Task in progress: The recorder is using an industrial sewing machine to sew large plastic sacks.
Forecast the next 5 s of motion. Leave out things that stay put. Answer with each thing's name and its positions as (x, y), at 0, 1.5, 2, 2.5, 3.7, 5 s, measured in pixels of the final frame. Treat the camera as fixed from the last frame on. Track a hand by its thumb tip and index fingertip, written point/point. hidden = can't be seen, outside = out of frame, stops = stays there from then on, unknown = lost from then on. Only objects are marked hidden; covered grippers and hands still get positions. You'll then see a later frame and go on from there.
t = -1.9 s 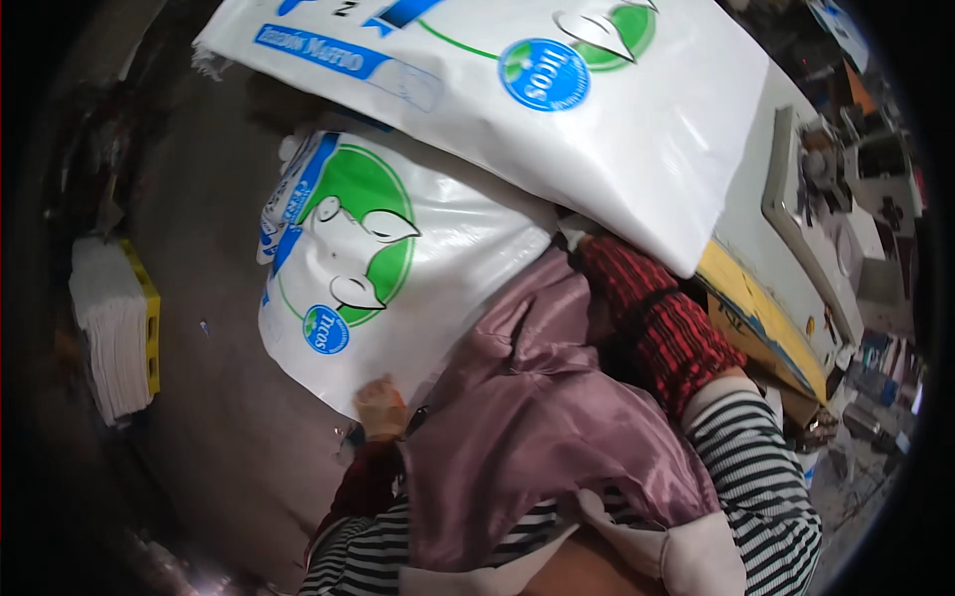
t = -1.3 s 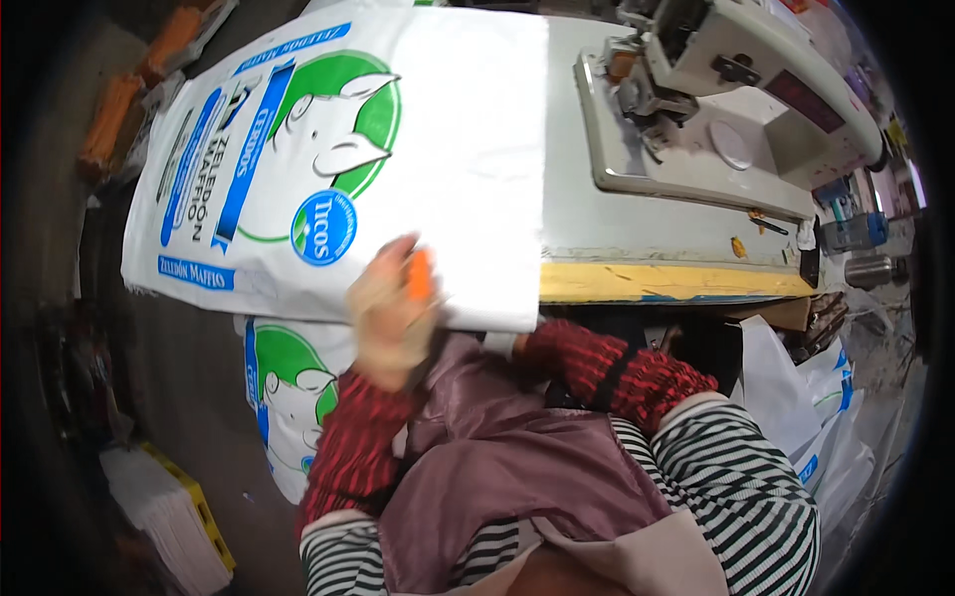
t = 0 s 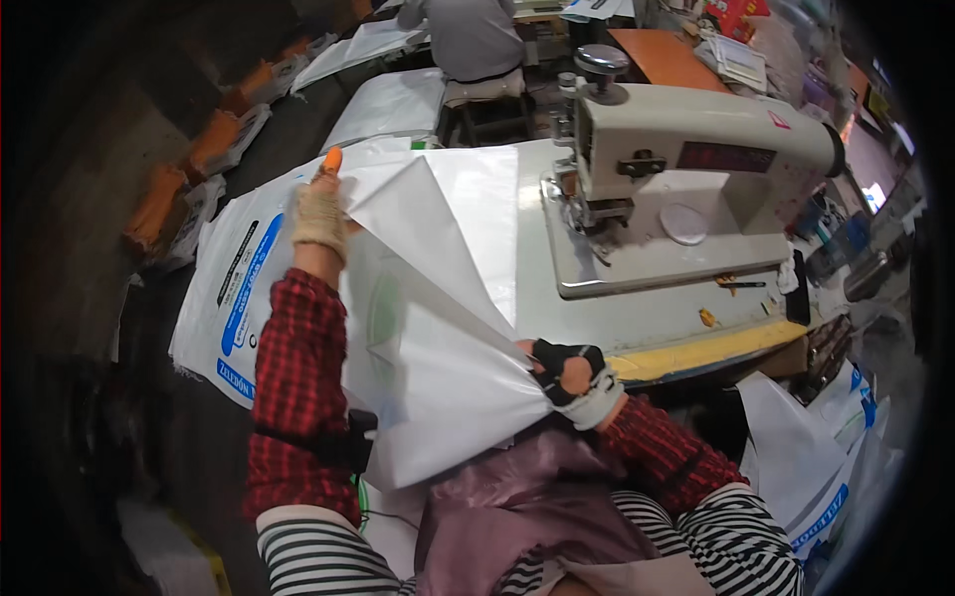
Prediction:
white printed plastic sack: (373, 305) (473, 292) (460, 261) (452, 287) (451, 259) (336, 255)
left hand: (341, 162)/(357, 175) (586, 511)/(569, 509) (532, 479)/(528, 452) (563, 485)/(561, 462) (606, 376)/(600, 369) (314, 399)/(322, 402)
right hand: (538, 363)/(528, 344) (594, 361)/(602, 307) (584, 314)/(590, 279) (593, 391)/(593, 367) (588, 299)/(593, 257) outside

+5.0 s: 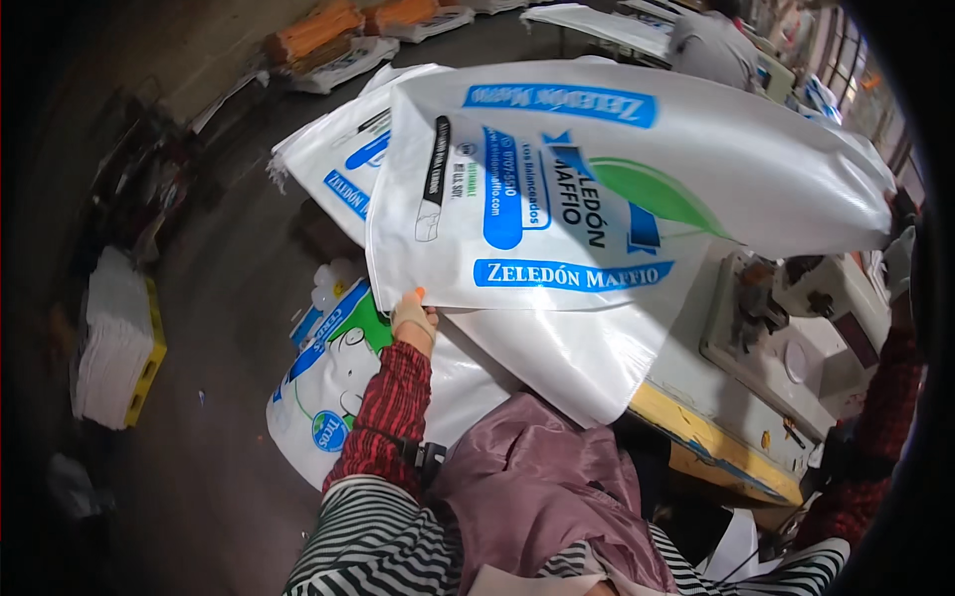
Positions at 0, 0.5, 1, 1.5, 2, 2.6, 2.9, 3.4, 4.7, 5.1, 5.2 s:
white printed plastic sack: (597, 186) (340, 347) (311, 387) (383, 384) (405, 441) stops
white printed plastic sack: (507, 320) (507, 320) (507, 320) (507, 320) (539, 234) (553, 225) (512, 212) (564, 237) (601, 272) (635, 251) (611, 285)
left hand: (405, 287)/(410, 295) (109, 372)/(143, 348) (269, 482)/(272, 478) (379, 490)/(376, 473) (571, 352)/(575, 319) (612, 301)/(611, 301) (554, 240)/(550, 252) (511, 176)/(506, 157) (683, 153)/(662, 160) (758, 153)/(750, 133) (725, 207)/(712, 195)
right hand: (896, 204)/(888, 192) (682, 186)/(673, 189) (523, 391)/(523, 384) (541, 390)/(545, 388) (548, 425)/(547, 409) (649, 316)/(645, 314) (656, 325)/(651, 324) (670, 308)/(669, 300) (727, 371)/(731, 360) (642, 398)/(648, 377) (664, 420)/(671, 398)

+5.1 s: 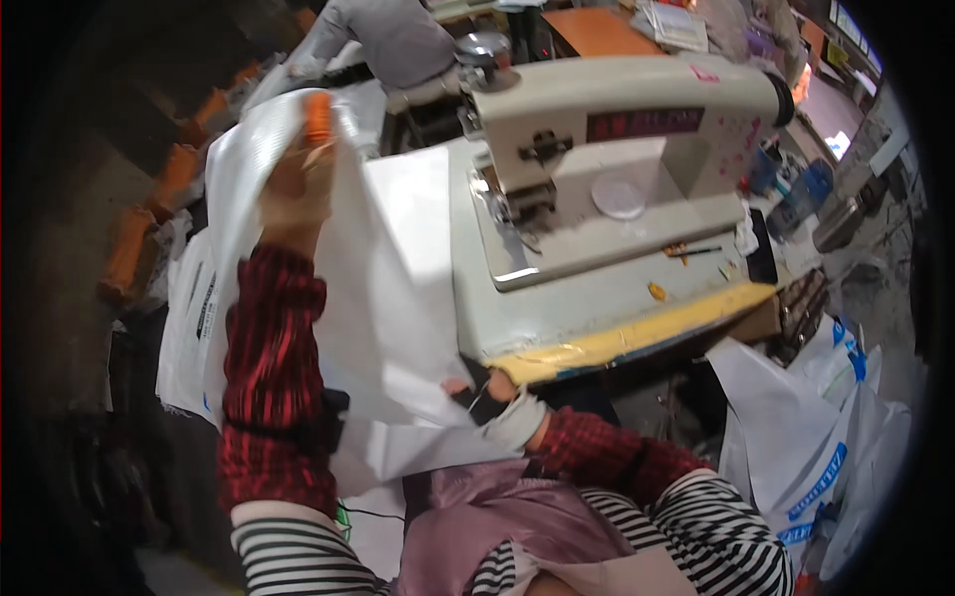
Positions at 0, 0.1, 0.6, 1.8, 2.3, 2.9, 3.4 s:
white printed plastic sack: (336, 298) (364, 325) (402, 323) (371, 260) (384, 318) (390, 307) (378, 280)
left hand: (292, 153)/(290, 135) (385, 176)/(375, 175) (486, 219)/(477, 214) (446, 411)/(431, 384) (530, 511)/(529, 490) (554, 486)/(547, 473) (500, 393)/(507, 384)
right hand: (452, 392)/(455, 364) (502, 384)/(502, 356) (585, 447)/(575, 432) (521, 326)/(520, 277) (529, 415)/(548, 392) (535, 371)/(541, 358) (519, 378)/(542, 329)

